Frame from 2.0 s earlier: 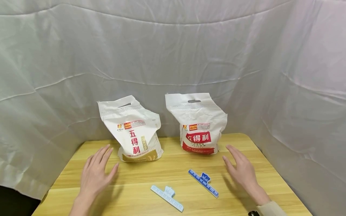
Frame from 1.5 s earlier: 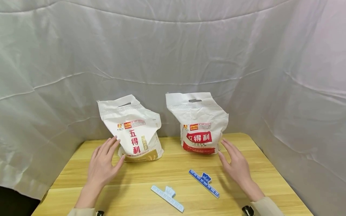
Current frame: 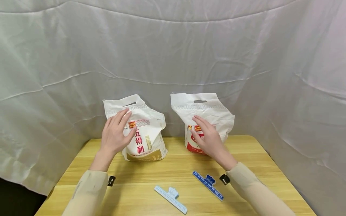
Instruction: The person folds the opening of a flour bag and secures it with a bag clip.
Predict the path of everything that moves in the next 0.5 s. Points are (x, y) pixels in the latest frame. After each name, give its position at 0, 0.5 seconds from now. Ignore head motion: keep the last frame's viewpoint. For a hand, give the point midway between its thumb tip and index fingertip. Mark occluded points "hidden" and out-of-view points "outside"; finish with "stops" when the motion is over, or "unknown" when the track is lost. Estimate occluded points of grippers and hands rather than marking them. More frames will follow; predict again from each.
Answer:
left hand: (135, 120) (137, 112)
right hand: (193, 125) (180, 118)

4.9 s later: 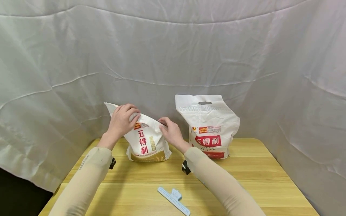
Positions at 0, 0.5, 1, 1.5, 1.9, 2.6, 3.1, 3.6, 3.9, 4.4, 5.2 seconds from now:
right hand: (160, 123) (160, 124) (161, 124) (161, 124) (161, 125) (166, 131) (168, 142) (168, 156) (169, 164) (168, 179) (172, 194)

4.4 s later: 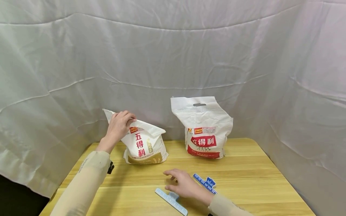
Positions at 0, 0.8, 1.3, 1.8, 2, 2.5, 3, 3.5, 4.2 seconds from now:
light blue bag clip: (172, 201) (172, 201) (173, 200) (173, 198) (173, 198) (171, 189) (168, 174) (167, 158) (165, 140)
right hand: (165, 180) (170, 195) (170, 194) (171, 191) (171, 189) (170, 182) (170, 169) (171, 154) (169, 137)

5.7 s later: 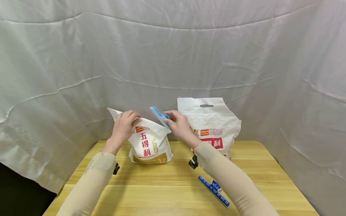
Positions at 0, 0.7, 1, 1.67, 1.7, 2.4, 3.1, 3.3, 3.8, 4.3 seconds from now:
light blue bag clip: (161, 118) (155, 118) (153, 119) (152, 122) stops
left hand: (141, 118) (140, 117) (139, 116) (139, 116) (139, 116) (139, 117) (144, 115) (145, 115) (150, 116) (158, 116)
right hand: (165, 117) (158, 117) (156, 119) (154, 121) (154, 122) (154, 122) (155, 119) (157, 119) (168, 117) (183, 119)

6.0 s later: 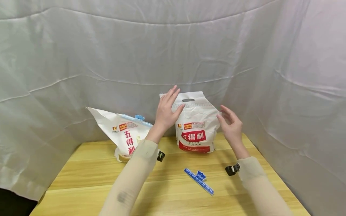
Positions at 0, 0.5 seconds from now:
left hand: (183, 97) (192, 93)

